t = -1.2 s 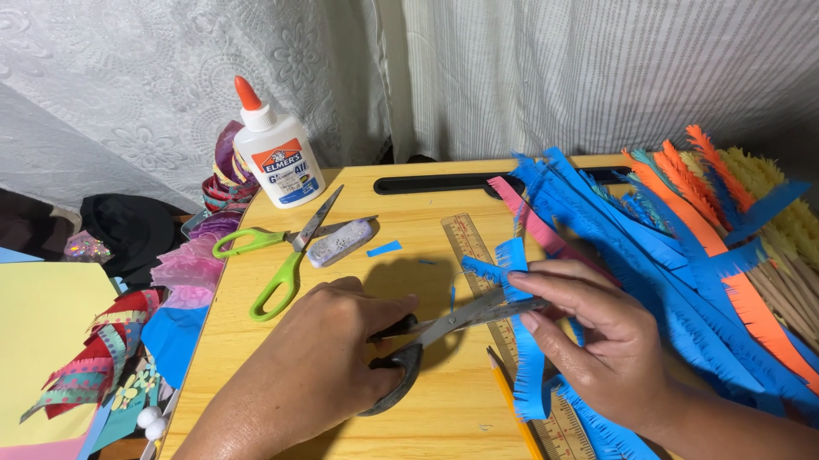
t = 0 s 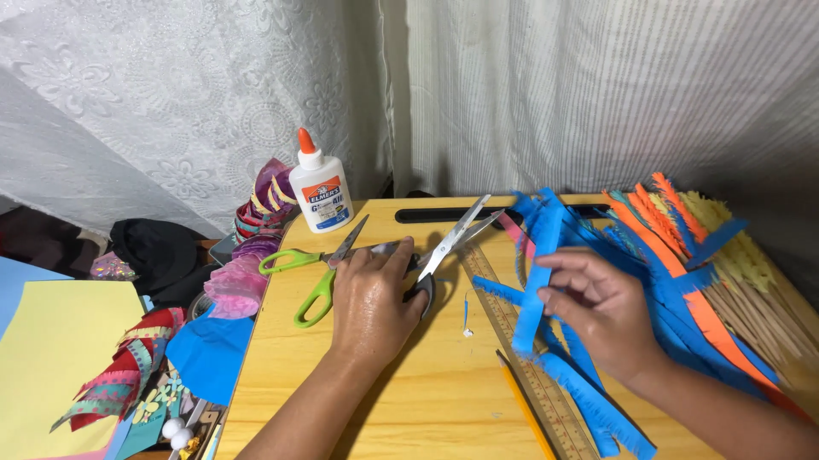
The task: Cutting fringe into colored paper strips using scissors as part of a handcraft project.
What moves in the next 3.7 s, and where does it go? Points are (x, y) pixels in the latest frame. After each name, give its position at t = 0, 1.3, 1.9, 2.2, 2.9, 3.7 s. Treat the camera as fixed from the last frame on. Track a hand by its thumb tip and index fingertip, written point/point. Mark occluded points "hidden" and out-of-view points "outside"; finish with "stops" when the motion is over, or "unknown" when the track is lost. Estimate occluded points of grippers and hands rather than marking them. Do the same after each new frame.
black-handled scissors: (431, 264) (424, 247) (404, 222) (425, 235) (448, 245) (452, 247)
blue fringed paper strip: (537, 277) (594, 333) (606, 322) (612, 309) (572, 327) (621, 269)
left hand: (419, 292)/(407, 240) (415, 279)/(397, 231) (395, 261)/(383, 213) (414, 267)/(408, 224) (461, 285)/(439, 235) (465, 291)/(446, 238)
right hand: (541, 296)/(540, 264) (565, 292)/(564, 281) (600, 279)/(581, 240) (618, 269)/(606, 224) (581, 319)/(566, 277) (641, 272)/(635, 287)

